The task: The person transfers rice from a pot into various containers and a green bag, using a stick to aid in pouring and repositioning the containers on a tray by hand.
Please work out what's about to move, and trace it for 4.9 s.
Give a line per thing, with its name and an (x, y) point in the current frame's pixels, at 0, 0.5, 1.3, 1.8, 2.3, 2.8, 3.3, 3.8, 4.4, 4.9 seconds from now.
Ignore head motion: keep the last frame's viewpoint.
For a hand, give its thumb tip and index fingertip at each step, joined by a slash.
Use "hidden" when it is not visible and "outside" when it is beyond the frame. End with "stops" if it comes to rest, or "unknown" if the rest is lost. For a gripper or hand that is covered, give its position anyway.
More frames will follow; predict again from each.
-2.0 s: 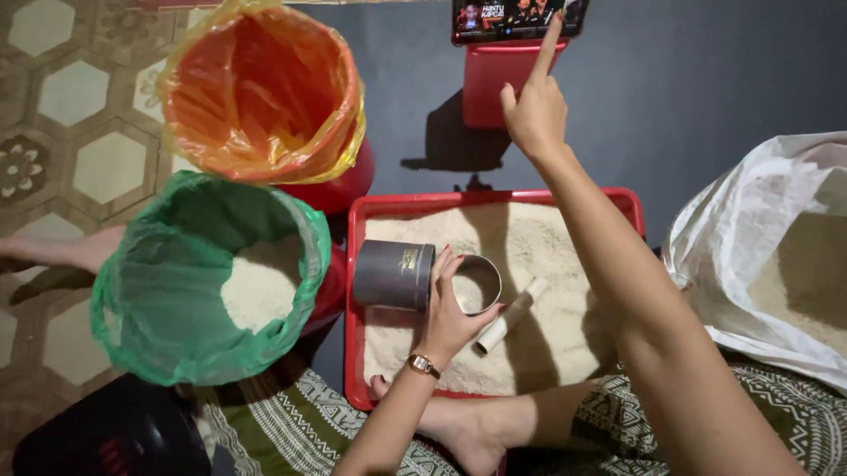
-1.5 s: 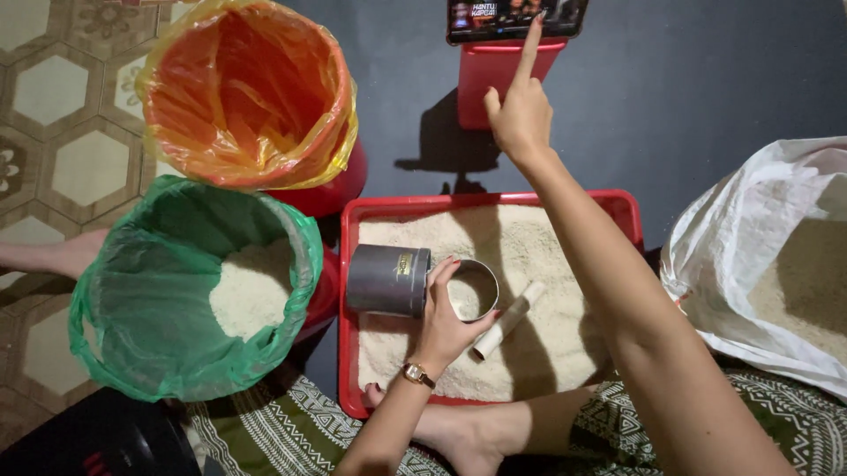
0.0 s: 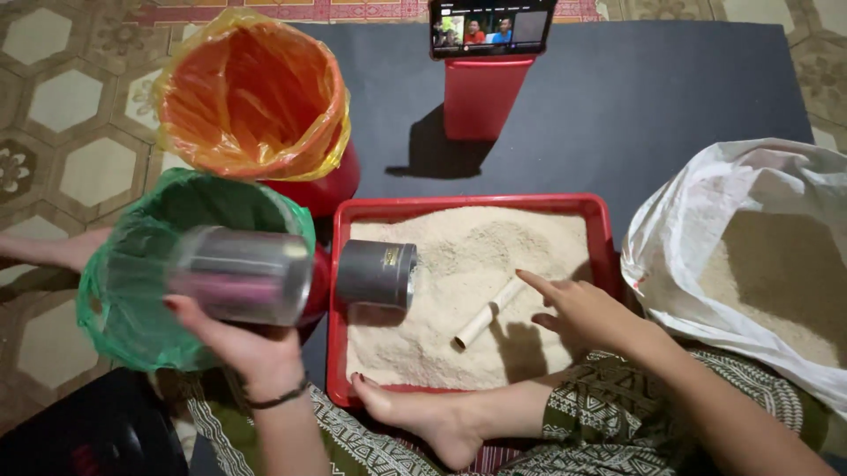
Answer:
plain steel measuring cup: (242, 275) (177, 289) (353, 275) (450, 287) (463, 279) (464, 269) stops
left hand: (183, 299)/(207, 250) (116, 322)/(157, 257) (341, 284)/(286, 249) (477, 311)/(440, 252) (486, 293)/(452, 252) (483, 255)/(462, 245) stops
right hand: (535, 322)/(517, 271) (524, 324)/(507, 279) (530, 318)/(510, 276) (507, 184)/(527, 126) (491, 119)/(527, 57) (492, 111)/(517, 50) (488, 110)/(517, 47) (464, 120)/(475, 52) (483, 121)/(501, 55) (495, 113)/(517, 48)

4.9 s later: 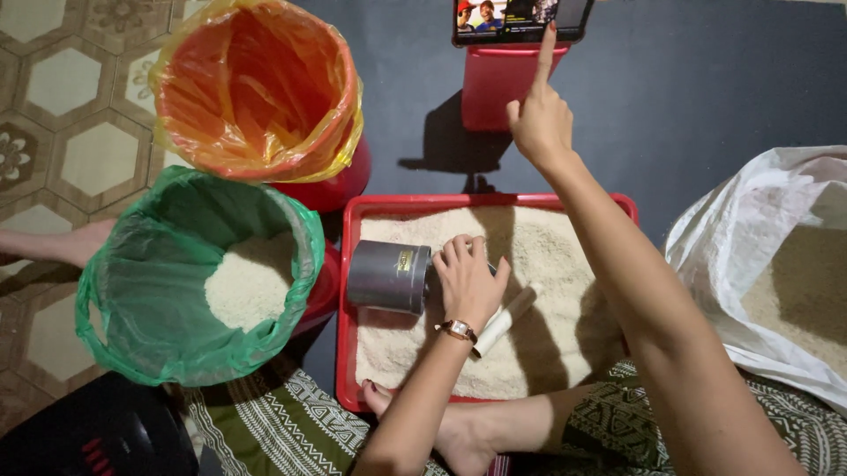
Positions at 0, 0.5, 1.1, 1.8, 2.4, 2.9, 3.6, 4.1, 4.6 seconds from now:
right hand: (524, 104)/(555, 32) (480, 109)/(499, 32) (505, 106)/(532, 35) (513, 106)/(545, 33) (517, 106)/(531, 34) (522, 108)/(544, 37) (495, 112)/(503, 42) (526, 101)/(557, 33) (497, 110)/(521, 39)

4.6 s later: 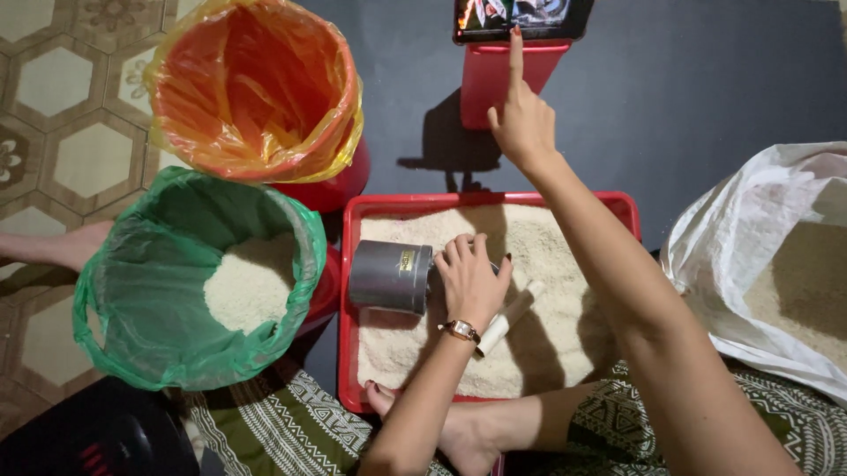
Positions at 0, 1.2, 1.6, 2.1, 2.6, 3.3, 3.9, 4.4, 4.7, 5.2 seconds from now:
plain steel measuring cup: (487, 272) (513, 243) (525, 256) (510, 251) (479, 270) (477, 269) (477, 269) (477, 269) (480, 263) (459, 272)
dark gray can with gold label: (390, 278) (393, 269) (412, 262) (415, 267) (415, 257) (438, 243) (388, 272) stops
cream hollow stick: (510, 317) (510, 317) (510, 317) (510, 317) (510, 317) (483, 313) (484, 243) (498, 317) stops
left hand: (506, 259)/(484, 240) (432, 296)/(373, 255) (450, 292)/(400, 254) (420, 283)/(362, 256) (440, 297)/(360, 250) (463, 291)/(446, 265) (428, 291)/(379, 259) (453, 289)/(443, 275) (511, 293)/(477, 237) (484, 306)/(445, 242)
right hand: (496, 109)/(520, 38) (526, 265)/(528, 269) (543, 268)/(541, 275) (504, 287)/(508, 284) (486, 305)/(494, 288) (491, 317)/(498, 296) (489, 250)/(473, 232) (517, 309)/(504, 275) (537, 300)/(538, 269) (530, 292)/(528, 244)

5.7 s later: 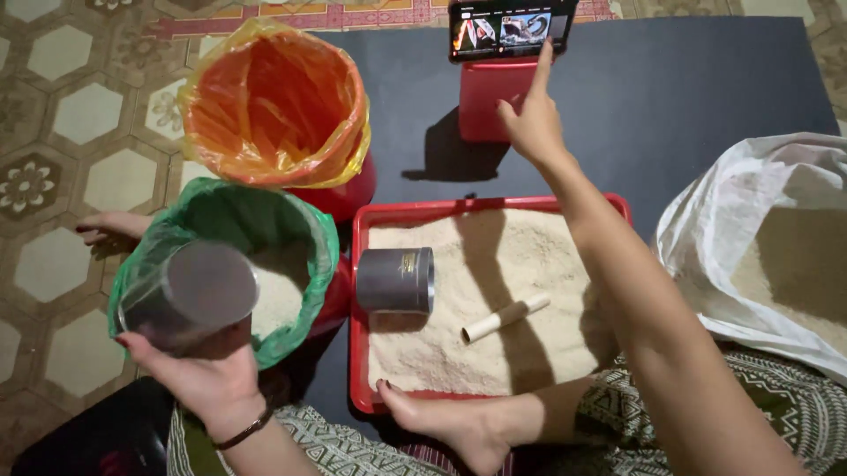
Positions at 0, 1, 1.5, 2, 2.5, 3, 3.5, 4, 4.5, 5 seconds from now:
plain steel measuring cup: (192, 294) (156, 301) (156, 299) (156, 298) (157, 298) (158, 296) (157, 296) (183, 278) (401, 261) (474, 280)
left hand: (126, 334)/(148, 263) (131, 324)/(180, 262) (130, 323)/(177, 261) (128, 320)/(175, 261) (128, 326)/(171, 264) (125, 327)/(168, 263) (125, 327)/(168, 264) (131, 313)/(169, 256) (355, 277)/(322, 236) (506, 300)/(460, 255)
right hand: (509, 104)/(552, 41) (469, 109)/(508, 50) (500, 104)/(545, 46) (498, 104)/(542, 47) (483, 110)/(512, 47) (483, 113)/(496, 49) (481, 119)/(493, 55) (514, 239)/(511, 167) (568, 293)/(575, 219) (564, 221)/(574, 170)

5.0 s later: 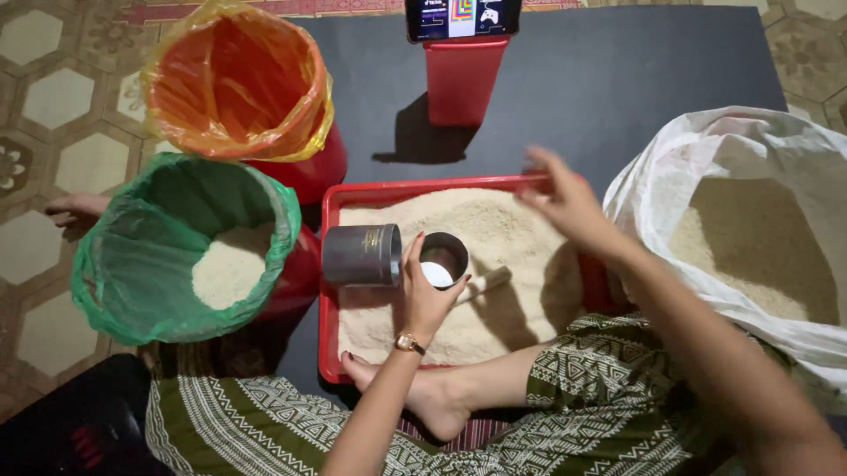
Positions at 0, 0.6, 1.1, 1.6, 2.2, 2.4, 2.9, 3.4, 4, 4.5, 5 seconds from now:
plain steel measuring cup: (441, 260) (442, 256) (442, 254) (442, 254) (446, 253) (445, 251) (533, 212) (495, 232) (450, 250) stops
dark gray can with gold label: (361, 255) (361, 255) (361, 255) (361, 255) (361, 255) (361, 255) (376, 233) (422, 230) (376, 235) (399, 210) (415, 199)
cream hollow stick: (483, 284) (483, 284) (483, 284) (483, 284) (483, 284) (483, 284) (483, 284) (483, 284) (483, 284) (460, 298) (460, 292)
left hand: (468, 277)/(422, 233) (469, 271)/(418, 233) (468, 270)/(418, 232) (470, 270)/(419, 231) (461, 275)/(426, 239) (416, 260)/(385, 237) (406, 252)/(342, 213) (441, 257)/(388, 207) (383, 256)/(311, 241) (428, 262)/(368, 215) (437, 254)/(395, 213)
right hand: (517, 197)/(526, 148) (534, 21)/(524, 17) unknown

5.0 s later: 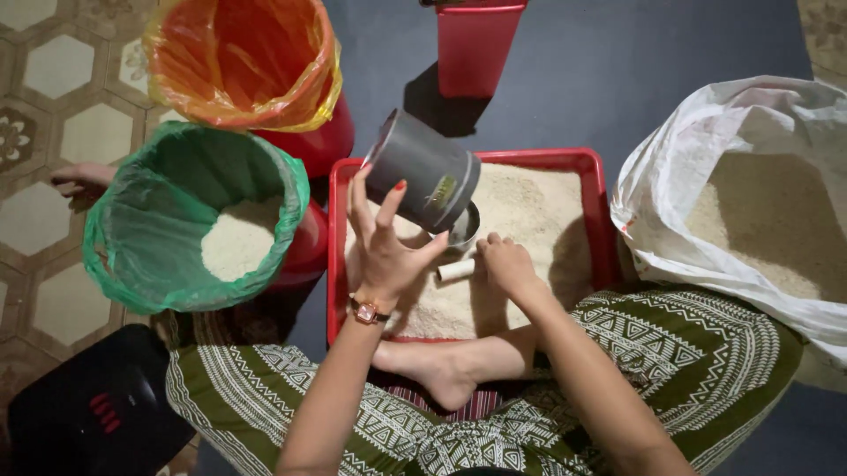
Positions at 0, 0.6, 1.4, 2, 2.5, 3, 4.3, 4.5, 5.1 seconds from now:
plain steel measuring cup: (462, 227) (462, 227) (462, 227) (450, 227) (450, 226) (450, 227) (370, 229) (293, 224) (213, 225)
dark gray can with gold label: (422, 171) (368, 221) stops
cream hollow stick: (466, 268) (439, 198) (476, 267) (476, 267) (476, 267) (476, 267) (473, 281) stops
left hand: (444, 228)/(402, 184) (397, 245)/(338, 212) (449, 268)/(448, 242) (447, 263)/(447, 246) (448, 264)/(448, 247) (449, 262)/(447, 246) (402, 251)/(337, 222) (251, 228)/(246, 211) (144, 243)/(193, 212)
right hand: (494, 261)/(482, 248) (467, 203)/(460, 193) (493, 83)/(496, 13) (492, 75)/(492, 1) (488, 71)/outside (492, 93)/(498, 20) (485, 277)/(487, 265) (483, 276)/(488, 263) (489, 272)/(487, 260)

